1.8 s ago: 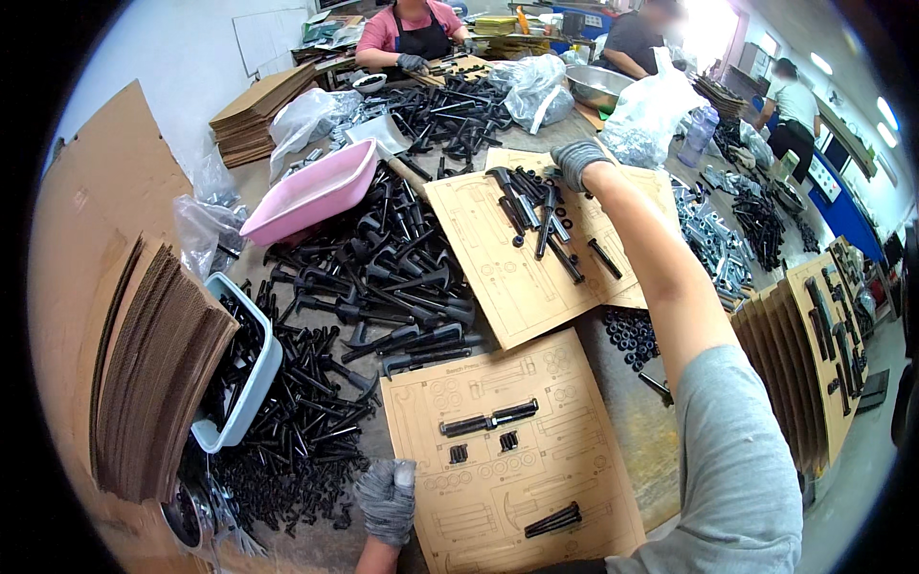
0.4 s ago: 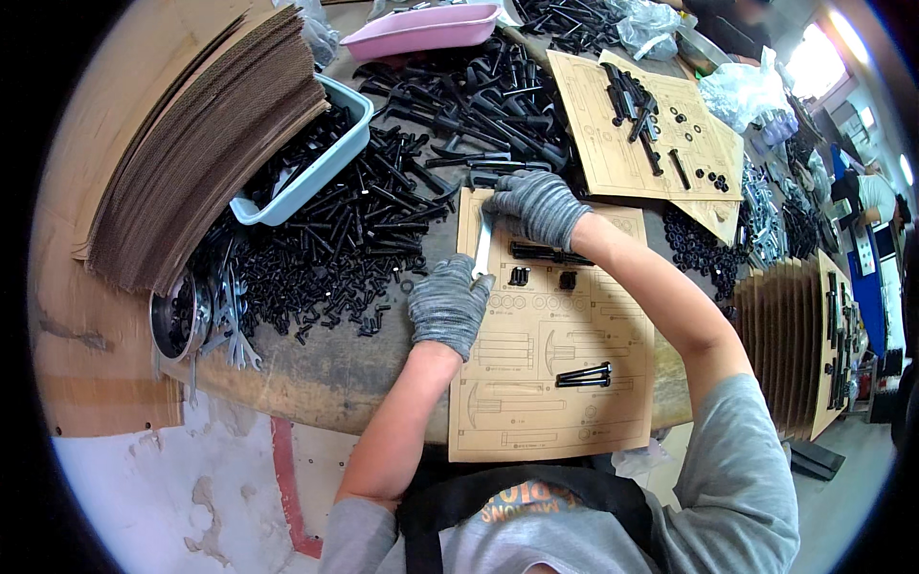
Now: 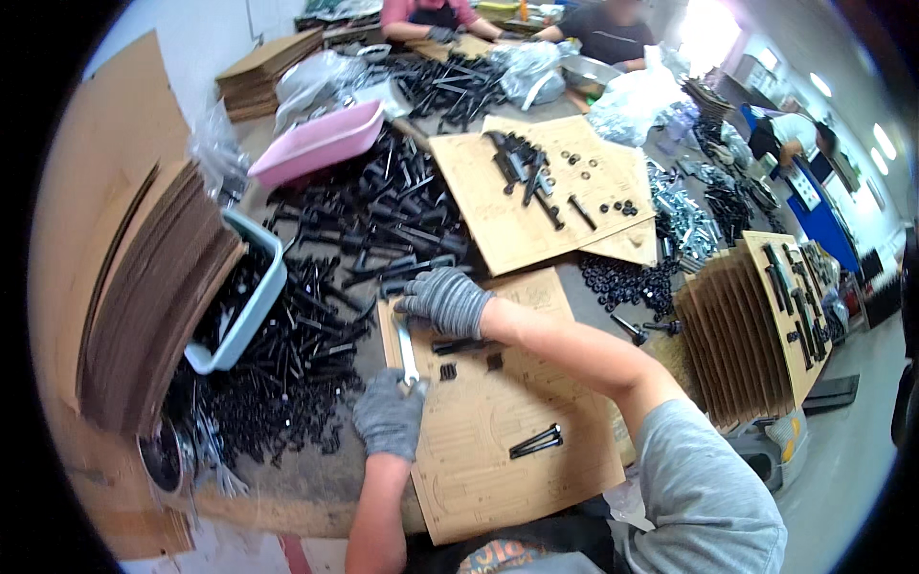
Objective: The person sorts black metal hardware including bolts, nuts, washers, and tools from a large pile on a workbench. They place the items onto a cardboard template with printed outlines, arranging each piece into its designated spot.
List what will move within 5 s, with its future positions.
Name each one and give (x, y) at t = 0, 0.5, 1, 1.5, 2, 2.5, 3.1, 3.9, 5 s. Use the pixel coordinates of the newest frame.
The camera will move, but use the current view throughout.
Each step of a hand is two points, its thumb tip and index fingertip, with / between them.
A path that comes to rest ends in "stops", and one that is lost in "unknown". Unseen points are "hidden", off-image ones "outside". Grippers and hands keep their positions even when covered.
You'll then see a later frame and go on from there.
black T-handle pin: (510, 161) (530, 171) (564, 181) (520, 421) (523, 421) stops
black T-handle pin: (501, 149) (501, 149) (501, 149) (501, 149) (501, 149) (509, 157) (533, 140) (447, 485) (459, 485)
left hand: (419, 385)/(397, 378) (393, 383)/(389, 377) (385, 374)/(382, 369) (499, 434)/(488, 407) (484, 430)/(472, 405) (390, 381)/(389, 383) (386, 380)/(387, 374) (449, 508)/(438, 483) (364, 455)/(358, 446)
right hand: (415, 306)/(415, 304) (528, 175)/(544, 173) (556, 186)/(568, 183) (548, 409)/(544, 394) (569, 394)/(562, 370) (500, 140)/(520, 143) (521, 120)/(531, 119) (481, 483)/(480, 480) (560, 229)/(572, 222)

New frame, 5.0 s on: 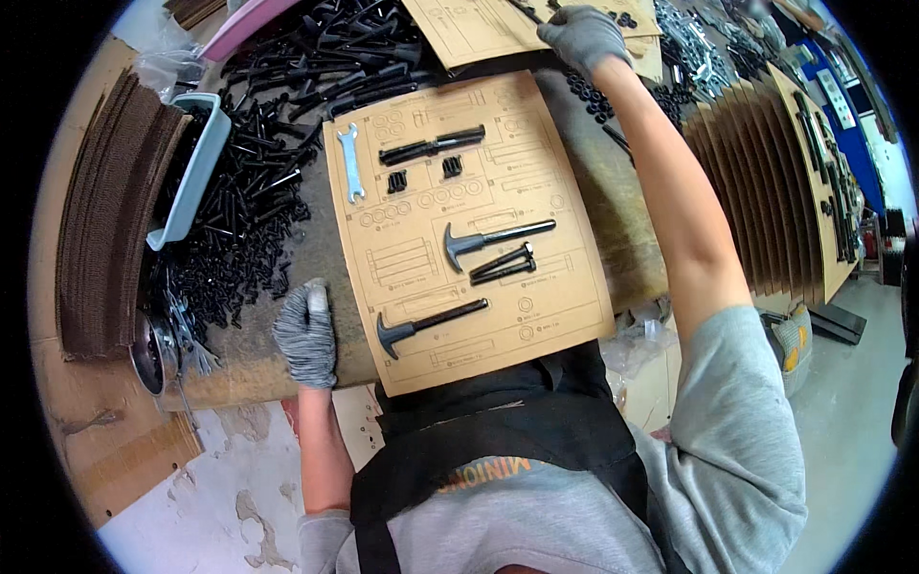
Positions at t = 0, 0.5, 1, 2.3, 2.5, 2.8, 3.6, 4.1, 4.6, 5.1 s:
long black bolt: (527, 11) (534, 284) (541, 273) stops
bunch of black bolts: outside outside outside outside outside outside outside outside outside (513, 154)
left hand: (320, 292)/(316, 284) (427, 331)/(425, 314) (454, 291)/(447, 272) (337, 236)/(330, 259) (338, 236)/(328, 261) (339, 237)/(329, 265) (346, 247)/(339, 270) (340, 248)/(337, 269) (337, 238)/(328, 266) (340, 228)/(330, 251)
right hand: (539, 29)/(557, 26) (569, 285)/(570, 271) (580, 247)/(586, 233) (547, 146)/(549, 142) (559, 153)/(561, 147) outside outside outside outside (527, 162)/(525, 143)

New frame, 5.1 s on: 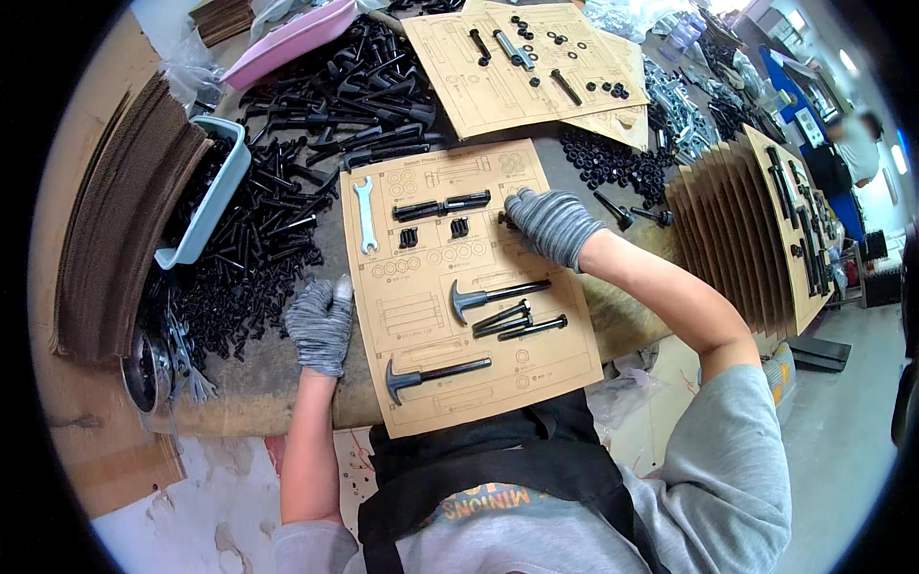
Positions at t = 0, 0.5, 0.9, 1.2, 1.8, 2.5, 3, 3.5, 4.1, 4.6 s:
bunch of black bolts: (510, 220) (534, 235) (533, 234) (533, 234) (531, 232) (530, 233) (530, 225) (534, 224) (532, 228) (531, 231)
left hand: (345, 280)/(333, 301) (491, 239)/(490, 226) (503, 223)/(502, 214) (499, 239)/(503, 220) (510, 252)/(507, 218) (501, 228)/(491, 219) (507, 221)/(493, 211) (502, 237)/(494, 229) (499, 242)/(491, 234) (498, 231)/(491, 228)
right hand: (520, 226)/(518, 207) (556, 242)/(556, 208) (553, 227)/(551, 217) (551, 239)/(553, 224) (539, 245)/(541, 220) (538, 221)/(544, 218) (541, 216)/(541, 208) (549, 243)/(552, 232) (547, 247)/(551, 236) (550, 234)/(556, 225)

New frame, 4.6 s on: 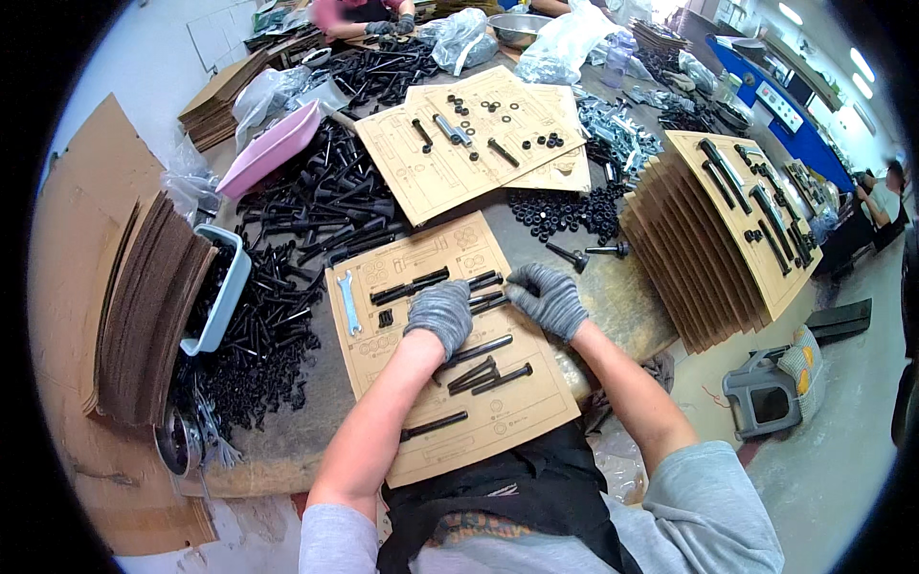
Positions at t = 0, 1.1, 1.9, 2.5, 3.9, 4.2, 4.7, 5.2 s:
bunch of black bolts: (485, 293) (481, 292) (480, 290) (485, 289) (376, 385) stops
left hand: (464, 297)/(459, 296) (466, 314)/(453, 297) (472, 310)/(454, 272) (482, 306)/(472, 287) (375, 396)/(375, 373) (383, 404)/(368, 362) (393, 405)/(374, 363) (383, 388)/(381, 364)
right hand: (509, 291)/(515, 281) (501, 300)/(506, 288) (508, 301)/(510, 261) (498, 298)/(499, 281) (405, 374)/(409, 361) (412, 375)/(419, 364) (412, 367)/(412, 358) (413, 385)/(412, 365)

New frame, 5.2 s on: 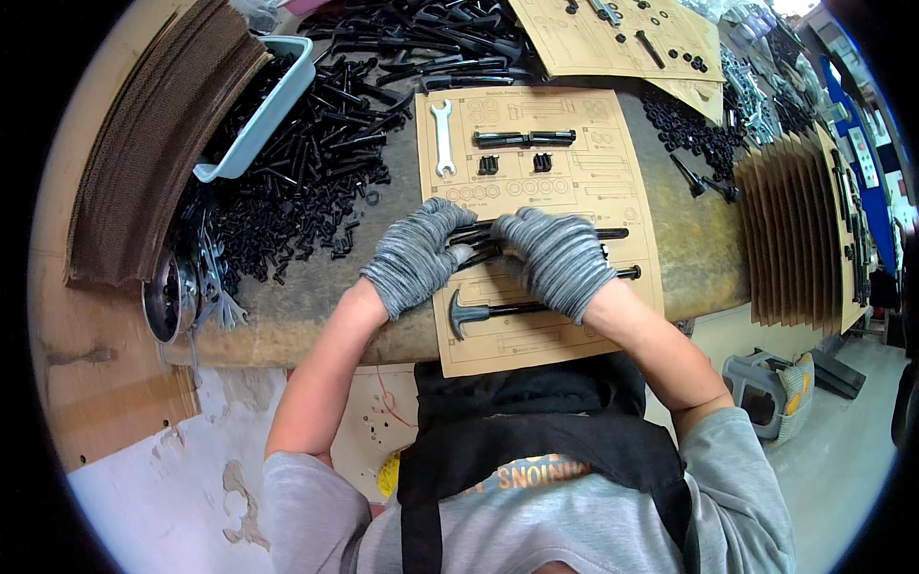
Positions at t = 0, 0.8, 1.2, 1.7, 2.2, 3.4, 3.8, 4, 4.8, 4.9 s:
bunch of black bolts: (475, 243) (485, 242) (495, 236) (492, 226) stops
black hex bolt: (649, 49) (649, 49) (649, 49) (641, 46) (576, 1) (602, 195) (603, 196) (605, 195) stops
black hex bolt: outside outside outside outside outside (610, 184) (610, 184) (608, 183) (607, 163) (612, 160)
left hand: (463, 252)/(466, 222) (470, 261)/(472, 223) (476, 273)/(468, 223) (407, 214)/(403, 207) (410, 216)/(405, 209) (579, 201)/(580, 180) (571, 200)/(578, 176) (571, 201)/(575, 180) (576, 166)/(580, 156) (582, 162)/(585, 154)
right hand: (504, 257)/(508, 232) (517, 257)/(529, 238) (535, 213)/(541, 198) (640, 45)/(650, 45) outside/(582, 4) (623, 201)/(627, 184) (626, 202)/(629, 187) (629, 202)/(631, 192) stops

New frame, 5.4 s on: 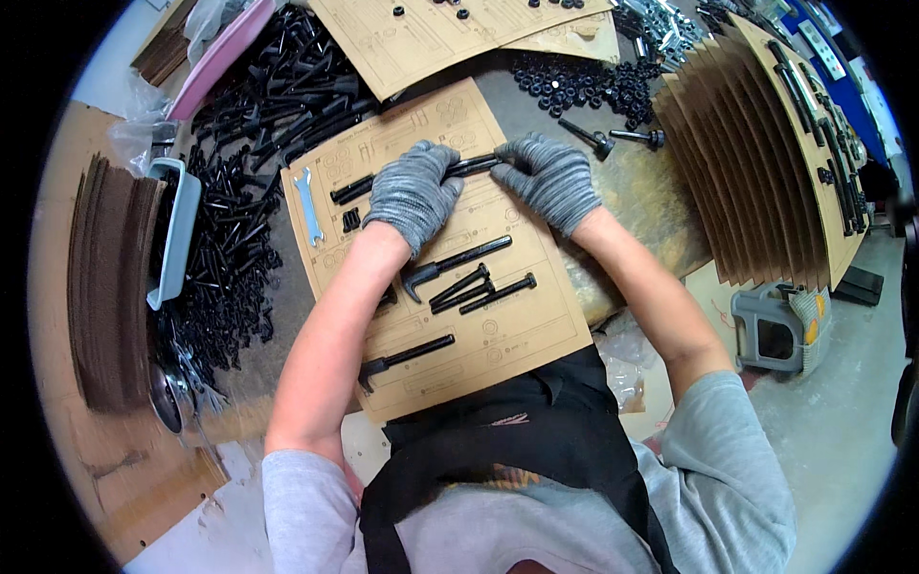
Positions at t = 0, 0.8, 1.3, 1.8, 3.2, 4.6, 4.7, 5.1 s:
black hex bolt: (458, 284) (458, 284) (458, 284) (456, 289) (480, 204) stops
black hex bolt: (462, 297) (462, 297) (462, 297) (462, 297) (458, 302) (428, 390) stops
left hand: (454, 177)/(451, 160) (459, 182)/(453, 164) (454, 181)/(451, 170) (408, 202)/(403, 178) (369, 226)/(365, 207) (405, 399)/(398, 379) (382, 394)/(373, 377) (318, 342)/(314, 332)
right hand: (498, 170)/(506, 158) (505, 169)/(506, 155) (504, 169)/(507, 157) (477, 267)/(479, 253) (479, 287)/(483, 272) (477, 348)/(477, 330) (533, 276)/(538, 263) (528, 298)/(530, 277)

